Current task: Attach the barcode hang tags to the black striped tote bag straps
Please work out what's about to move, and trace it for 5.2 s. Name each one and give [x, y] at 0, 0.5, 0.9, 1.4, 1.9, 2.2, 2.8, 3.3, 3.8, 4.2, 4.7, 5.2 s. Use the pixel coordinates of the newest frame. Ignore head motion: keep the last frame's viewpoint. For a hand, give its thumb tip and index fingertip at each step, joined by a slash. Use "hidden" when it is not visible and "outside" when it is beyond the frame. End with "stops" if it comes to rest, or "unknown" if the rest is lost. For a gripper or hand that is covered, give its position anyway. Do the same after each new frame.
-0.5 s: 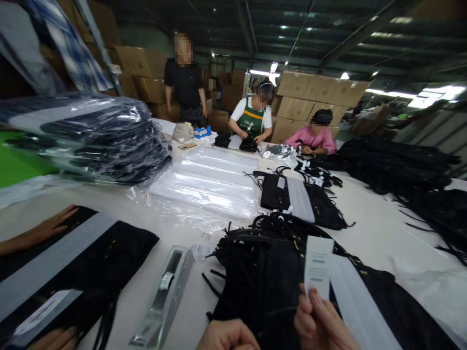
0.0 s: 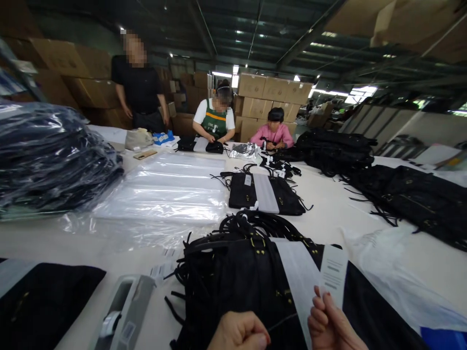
grey barcode hang tag with loop: [333, 276] hidden hidden hidden [277, 241] [279, 247] [268, 256] [267, 258] [264, 262] [263, 267] stops
left hand: [267, 337]/[268, 349] [254, 287]/[256, 298] [242, 240]/[251, 241] [245, 242]/[248, 248] [243, 246]/[244, 254] [247, 254]/[247, 261] unknown

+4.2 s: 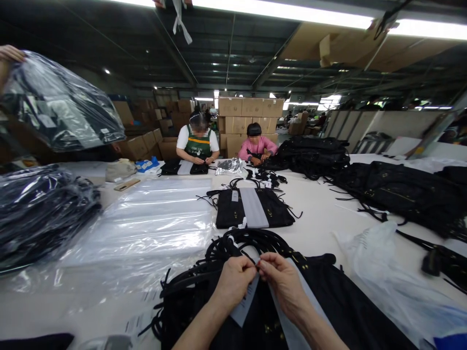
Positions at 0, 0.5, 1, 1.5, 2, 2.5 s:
left hand: [253, 270]/[254, 277] [252, 271]/[252, 279] [250, 273]/[251, 283] [248, 274]/[248, 285] [245, 279]/[248, 289] [244, 280]/[245, 290]
right hand: [260, 262]/[261, 259] [262, 262]/[261, 264] [258, 265]/[257, 269] [255, 267]/[255, 273] [253, 271]/[255, 277] [250, 275]/[252, 282]

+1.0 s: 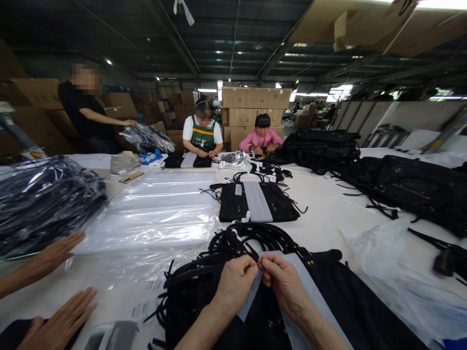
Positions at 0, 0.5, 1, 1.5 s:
right hand: [262, 260]/[261, 264] [259, 262]/[259, 267] [257, 266]/[259, 272] [254, 269]/[255, 276]

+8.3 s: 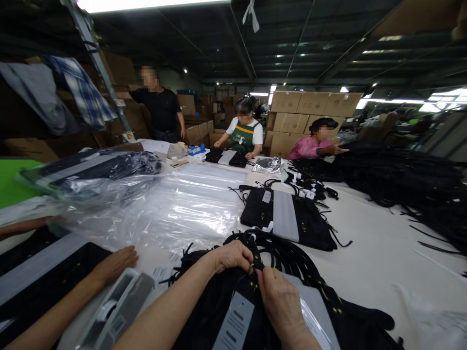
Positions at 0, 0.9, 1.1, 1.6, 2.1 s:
white glossy hang tag with loop: [312, 323] [289, 336] [288, 336] [284, 325] [273, 302]
left hand: [253, 272]/[257, 270] [237, 262]/[238, 264] [235, 263]/[237, 264] [237, 263]/[238, 261] [240, 260]/[238, 254]
right hand: [260, 270]/[262, 281] [245, 265]/[242, 264] [244, 262]/[241, 267] [246, 256]/[245, 262] [270, 304]/[271, 288]

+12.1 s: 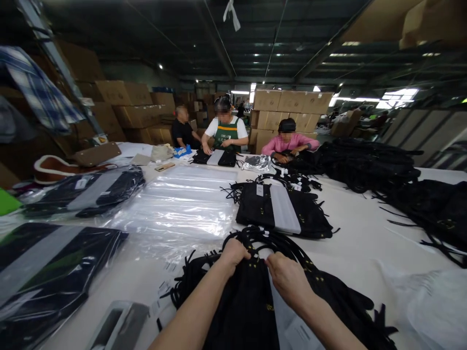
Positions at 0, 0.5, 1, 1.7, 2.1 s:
left hand: [251, 251]/[248, 253] [243, 260]/[252, 258] [237, 261]/[240, 262] [250, 263]/[248, 264] [252, 266]/[247, 267]
right hand: [272, 258]/[270, 269] [254, 256]/[249, 257] [266, 270]/[262, 263] [274, 294]/[260, 270] [280, 295]/[273, 288]

